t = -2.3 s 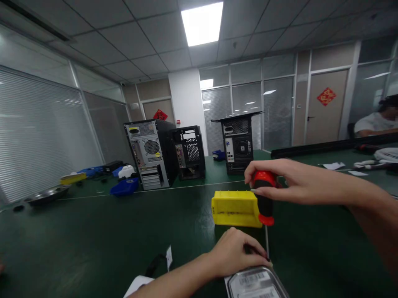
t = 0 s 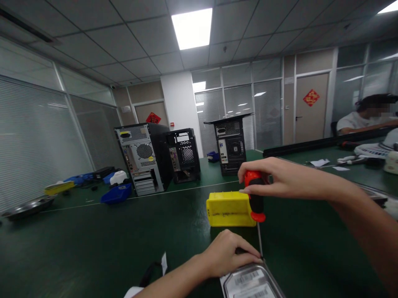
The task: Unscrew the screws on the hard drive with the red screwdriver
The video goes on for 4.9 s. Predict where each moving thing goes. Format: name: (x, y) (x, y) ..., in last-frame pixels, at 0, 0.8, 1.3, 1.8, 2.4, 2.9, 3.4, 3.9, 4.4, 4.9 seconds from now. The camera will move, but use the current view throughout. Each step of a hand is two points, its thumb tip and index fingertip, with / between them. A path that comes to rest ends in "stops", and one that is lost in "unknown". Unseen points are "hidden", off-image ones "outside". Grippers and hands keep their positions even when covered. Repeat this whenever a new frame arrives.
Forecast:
red and black screwdriver: (257, 204) (262, 206) (262, 209) (261, 206) (265, 207) (263, 207) (261, 207) (263, 203) (261, 205) (257, 204)
right hand: (241, 189)/(243, 188) (245, 176)/(247, 189) (244, 184)/(247, 196) (247, 180)/(243, 188) (244, 181)/(255, 188) (241, 184)/(255, 187) (242, 190)/(244, 184) (237, 176)/(254, 180) (244, 178)/(250, 182) (234, 179)/(252, 182)

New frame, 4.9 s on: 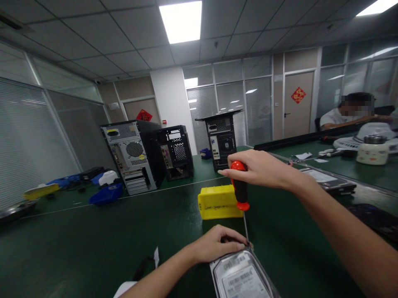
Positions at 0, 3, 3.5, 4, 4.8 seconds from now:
red and black screwdriver: (241, 195) (276, 168) (275, 169) (275, 170) (265, 177)
left hand: (247, 249)/(254, 249) (224, 213)/(221, 204) (225, 213)/(222, 204) (226, 212)/(223, 203) (225, 247)/(215, 244)
right hand: (220, 173)/(238, 175) (258, 147)/(259, 147) (257, 149)/(259, 149) (257, 152)/(257, 152) (248, 160)/(248, 158)

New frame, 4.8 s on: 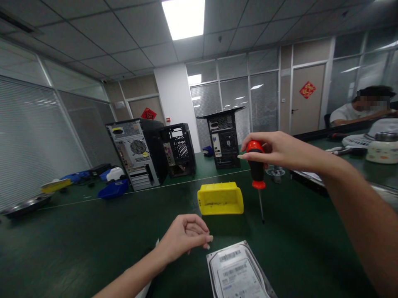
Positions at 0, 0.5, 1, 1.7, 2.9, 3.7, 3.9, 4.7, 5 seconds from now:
red and black screwdriver: (257, 174) (267, 178) (267, 181) (270, 186) (261, 214) (261, 217) (261, 217) (261, 223) (262, 225)
left hand: (218, 240)/(210, 237) (280, 290)/(279, 284) outside/(280, 290) outside/(280, 292) (274, 292)/(281, 297) (276, 293)/outside (276, 294)/(281, 297) outside outside
right hand: (240, 158)/(242, 155) (249, 161)/(247, 156) (250, 164)/(247, 157) (254, 171)/(248, 161) (246, 201)/(243, 191) (245, 206)/(242, 195) (247, 209)/(242, 195) (252, 210)/(238, 197) (258, 223)/(248, 202)

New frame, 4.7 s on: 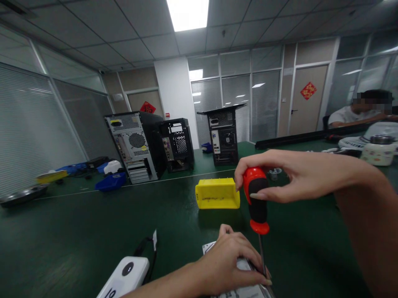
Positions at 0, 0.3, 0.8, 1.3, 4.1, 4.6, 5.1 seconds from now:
red and black screwdriver: (258, 213) (259, 214) (255, 216) (255, 217) (258, 220) (255, 226) (256, 225)
left hand: (280, 294)/(270, 289) (274, 294)/(273, 292) (270, 290)/(271, 291) (268, 292)/(263, 286) unknown
right hand: (250, 200)/(237, 188) (255, 212)/(246, 193) (245, 197)/(234, 195) (244, 201)/(241, 198) (244, 195)/(239, 193) (252, 220)/(237, 201) (247, 212)/(239, 200)

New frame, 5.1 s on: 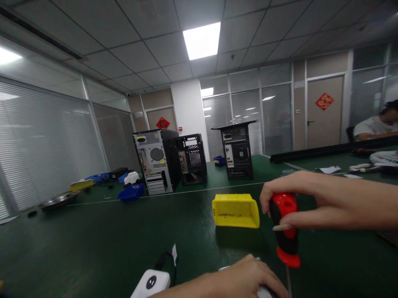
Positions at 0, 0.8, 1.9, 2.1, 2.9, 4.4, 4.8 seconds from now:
red and black screwdriver: (287, 241) (279, 237) (272, 235) (271, 235) (272, 240) (271, 241) (270, 244)
right hand: (278, 227)/(267, 217) (265, 224)/(261, 215) (261, 221)/(250, 210) (262, 222)/(251, 210) (267, 234)/(253, 212) (264, 231)/(251, 212) (267, 243)/(248, 213)

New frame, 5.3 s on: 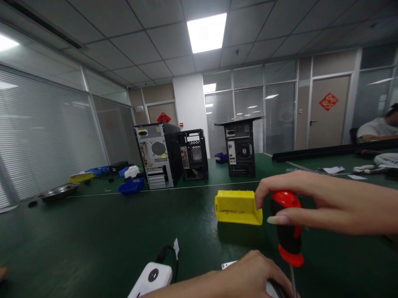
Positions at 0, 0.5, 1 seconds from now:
right hand: (277, 227)/(256, 209) (281, 209)/(248, 191) (290, 221)/(258, 199)

